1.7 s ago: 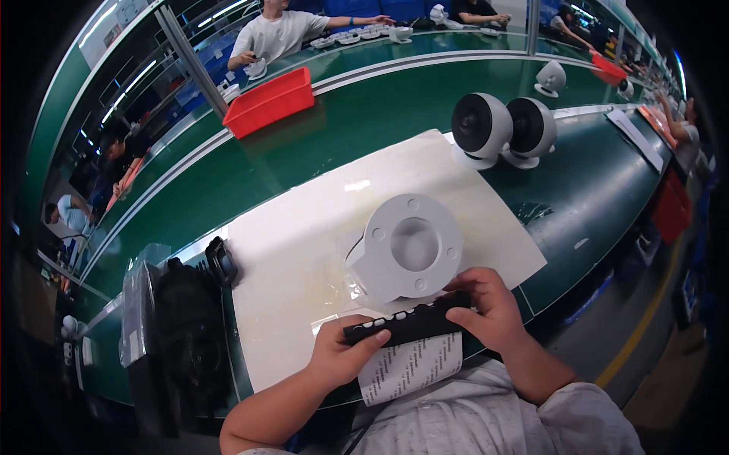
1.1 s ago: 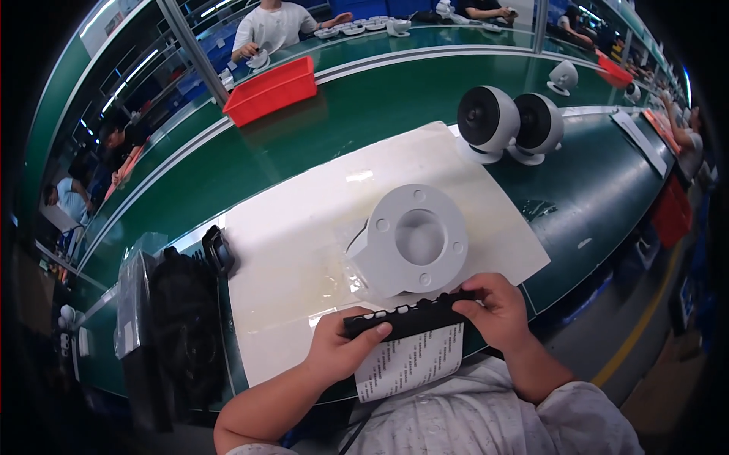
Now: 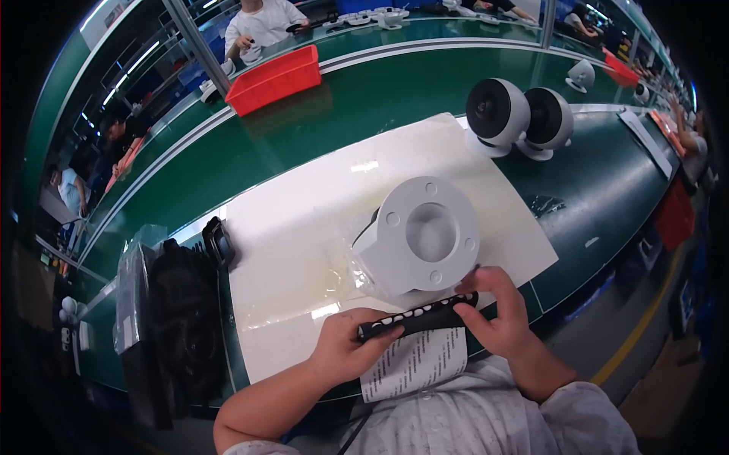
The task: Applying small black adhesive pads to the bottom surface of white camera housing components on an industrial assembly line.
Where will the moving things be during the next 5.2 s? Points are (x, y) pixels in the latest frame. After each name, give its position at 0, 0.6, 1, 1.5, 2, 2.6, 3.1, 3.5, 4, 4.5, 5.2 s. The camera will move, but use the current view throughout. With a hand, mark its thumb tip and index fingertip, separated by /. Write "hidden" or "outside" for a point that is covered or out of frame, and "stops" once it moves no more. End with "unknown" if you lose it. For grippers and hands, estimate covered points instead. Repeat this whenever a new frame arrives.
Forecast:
white round camera housing: (418, 237) (418, 237) (418, 237) (421, 236) (420, 242) (407, 252) (402, 246) (417, 237) stops
black adhesive pad sheet: (418, 318) (417, 316) (409, 327) (429, 330) (428, 331) (429, 331) (430, 330) (427, 327) (423, 323) (416, 330) (426, 328)
small round black pad: hidden hidden hidden (457, 192) (436, 190) (442, 184) stops
small round black pad: hidden (471, 278) (466, 227) (452, 154) (416, 161) (406, 222) (408, 215) stops
small round black pad: hidden (513, 244) (466, 293) (454, 212) (426, 107) (388, 144) (411, 181) (450, 274) stops
left hand: (396, 332)/(395, 325) (397, 327)/(392, 322) (401, 335)/(398, 329) (396, 339)/(409, 327) (395, 346)/(408, 329) (396, 346)/(411, 327) (395, 346)/(413, 325) (399, 341)/(410, 320) (404, 336)/(400, 321) (405, 340)/(385, 338) (406, 343)/(386, 340)
right hand: (459, 309)/(475, 275) (468, 304)/(511, 241) (445, 326)/(444, 310) (470, 192)/(477, 98) (455, 185)/(426, 112) (419, 215)/(393, 135) (448, 245)/(407, 214) (452, 275)/(453, 269) (470, 293)/(450, 272) (450, 326)/(451, 309) (487, 247)/(493, 237)

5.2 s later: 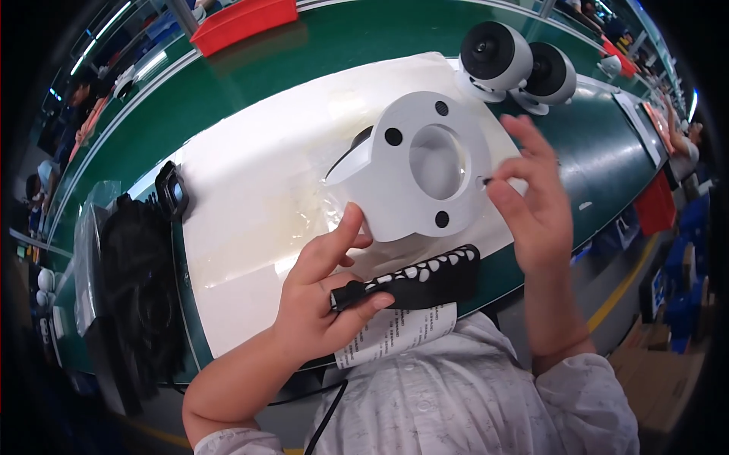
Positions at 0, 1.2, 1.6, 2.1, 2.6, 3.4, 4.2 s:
white round camera housing: (408, 168) (413, 168) (417, 176) (397, 29) (360, 9) outside outside
white round camera housing: (494, 59) (494, 59) (494, 59) (494, 59) (494, 59) (492, 51) (412, 172)
small round black pad: (441, 108) (441, 108) (441, 108) (446, 87) hidden hidden hidden
small round black pad: (442, 218) (442, 218) (442, 218) (444, 194) hidden hidden hidden
small round black pad: (486, 181) (480, 188) (475, 187) (486, 158) hidden hidden hidden
left hand: (386, 302)/(362, 298) (384, 299)/(364, 291) (383, 292)/(378, 272) (384, 301)/(372, 289) (388, 303)/(387, 283) (376, 296)/(377, 268) (389, 297)/(383, 281)
right hand: (489, 191)/(495, 181) (495, 214)/(489, 194) (492, 215)/(482, 199) (443, 103)/(438, 101) (354, 64)/(362, 59) (476, 92)/(480, 79) (447, 304)/(457, 262)

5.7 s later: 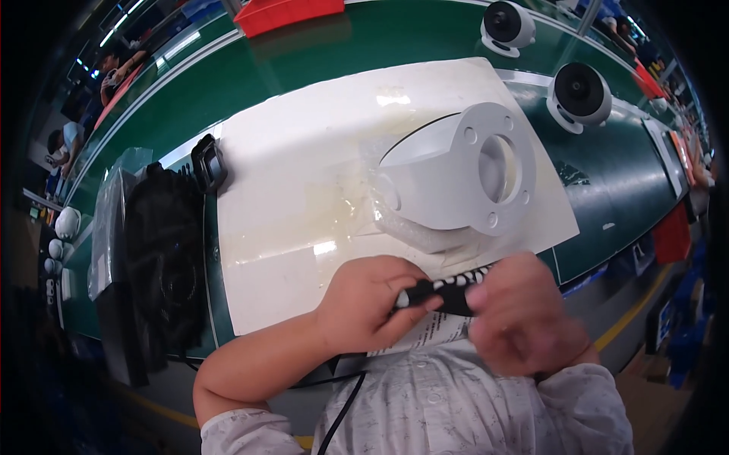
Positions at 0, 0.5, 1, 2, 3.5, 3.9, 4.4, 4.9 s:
white round camera housing: (456, 176) (456, 176) (458, 177) (444, 180) (467, 170) (467, 170) (467, 170) (484, 165)
black adhesive pad sheet: (447, 293) (465, 303) (454, 279) (457, 275) (456, 298) (441, 287) (441, 280) (448, 281)
small round black pad: hidden hidden (501, 70) (472, 133) (467, 138) stops
small round black pad: hidden hidden (528, 39) (475, 81) (489, 220) stops
left hand: (428, 307)/(417, 297) (429, 315)/(423, 300) (415, 295)/(416, 277) (418, 293)/(413, 277) (418, 313)/(418, 295) (414, 303)/(418, 292) (415, 295)/(414, 273) (399, 285)/(426, 274)
right hand: (470, 340)/(469, 339) (525, 239)/(566, 153) (526, 132)/(527, 44) (505, 174)/(483, 103) (478, 313)/(493, 272) (475, 294)/(479, 269) (489, 272)/(499, 267) (529, 203)/(520, 193)

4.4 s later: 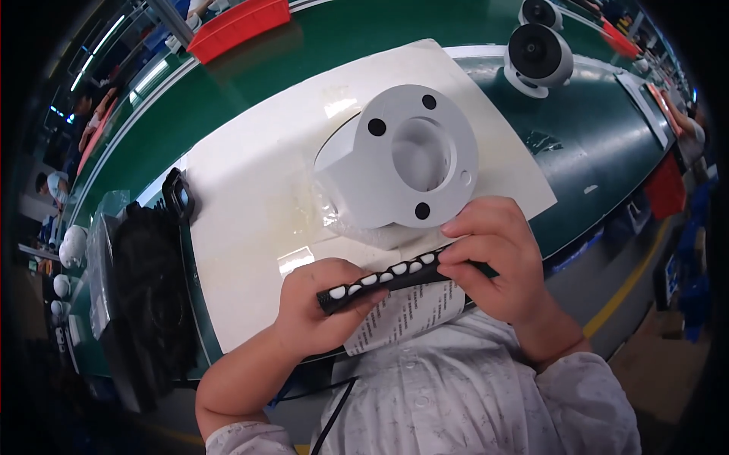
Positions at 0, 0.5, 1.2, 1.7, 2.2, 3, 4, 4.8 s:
white round camera housing: (399, 162) (395, 159) (392, 96) (361, 3) outside stops
white round camera housing: (538, 59) (538, 59) (538, 59) (538, 59) (536, 57) (381, 157) (390, 162) (390, 162)
black adhesive pad sheet: (396, 279) (407, 279) (413, 277) (419, 274) (412, 269) (412, 277) (397, 262) (399, 262)
small round black pad: (429, 101) (429, 101) (437, 74) hidden hidden hidden hidden hidden
small round black pad: (376, 126) (376, 126) (396, 129) hidden hidden hidden hidden hidden
small round black pad: (421, 210) (421, 210) (467, 188) hidden hidden hidden hidden hidden
left hand: (377, 297)/(369, 276) (359, 288)/(380, 275) (367, 296)/(386, 274) (384, 302)/(406, 270) (380, 297)/(394, 264) (381, 303)/(392, 277) (377, 284)/(367, 274) (380, 287)/(371, 271)
right hand: (447, 264)/(452, 260) (478, 185)/(467, 176) (498, 120)/(476, 110) (373, 53)/(382, 51) (516, 102)/(523, 87) (400, 114)/(393, 114) (461, 241)/(463, 223) (469, 289)/(493, 286)

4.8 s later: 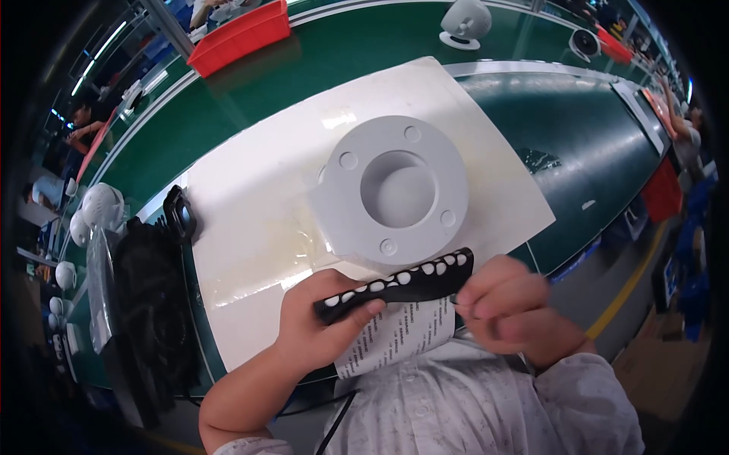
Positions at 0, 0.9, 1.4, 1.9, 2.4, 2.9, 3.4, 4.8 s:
white round camera housing: (391, 193) (394, 205) (379, 208) (389, 207) (391, 205) (404, 201) (406, 191) (407, 203)
black adhesive pad sheet: (396, 287) (394, 301) (396, 304) (400, 302) (398, 300) (394, 296) (390, 301) (388, 314)
small round black pad: hidden (416, 102) (380, 184) (384, 182) (378, 177) (378, 184) stops
small round black pad: hidden (491, 78) (377, 115) (397, 94) (403, 126) (459, 212) (421, 252) (413, 278)
left hand: (377, 311)/(369, 296) (367, 318)/(369, 296) (363, 320)/(375, 296) (370, 314)/(375, 296) (369, 314)/(372, 293) (367, 318)/(369, 294) (376, 314)/(371, 295) (368, 327)/(351, 318)
right hand: (463, 319)/(485, 321) (459, 177)/(451, 85) (414, 176)/(371, 136) (403, 176)/(387, 86) (416, 173)/(384, 133) (453, 222)/(459, 202) (441, 272)/(439, 255) (473, 295)/(478, 247)

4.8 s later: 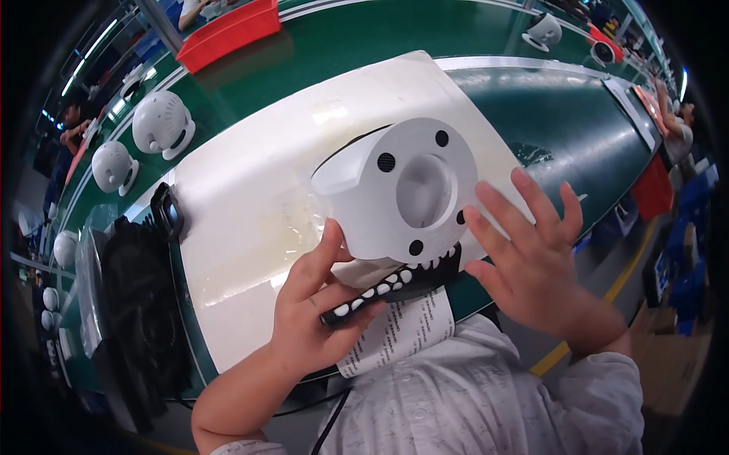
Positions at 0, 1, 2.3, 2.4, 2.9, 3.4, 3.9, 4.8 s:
white round camera housing: (399, 191) (325, 35) stops
white round camera housing: (163, 125) (163, 125) (163, 125) (163, 125) (163, 125) (163, 125) (210, 86) (227, 235)
black adhesive pad sheet: (393, 287) (341, 297) (266, 303) (260, 305) (248, 306) (236, 305) (231, 310) (220, 308)
left hand: (373, 303)/(357, 292) (326, 315)/(313, 302) (254, 317)/(240, 304) (248, 319)/(235, 305) (236, 319)/(225, 307) (228, 317)/(216, 304) (226, 320)/(218, 310) (211, 317)/(208, 305)
right hand: (473, 261)/(474, 210) (333, 82)/(347, 79) (326, 436)/(296, 418) (307, 436)/(280, 413) (271, 449)/(256, 403) (174, 217)/(182, 197) (212, 124)/(213, 108) (249, 312)/(245, 286)

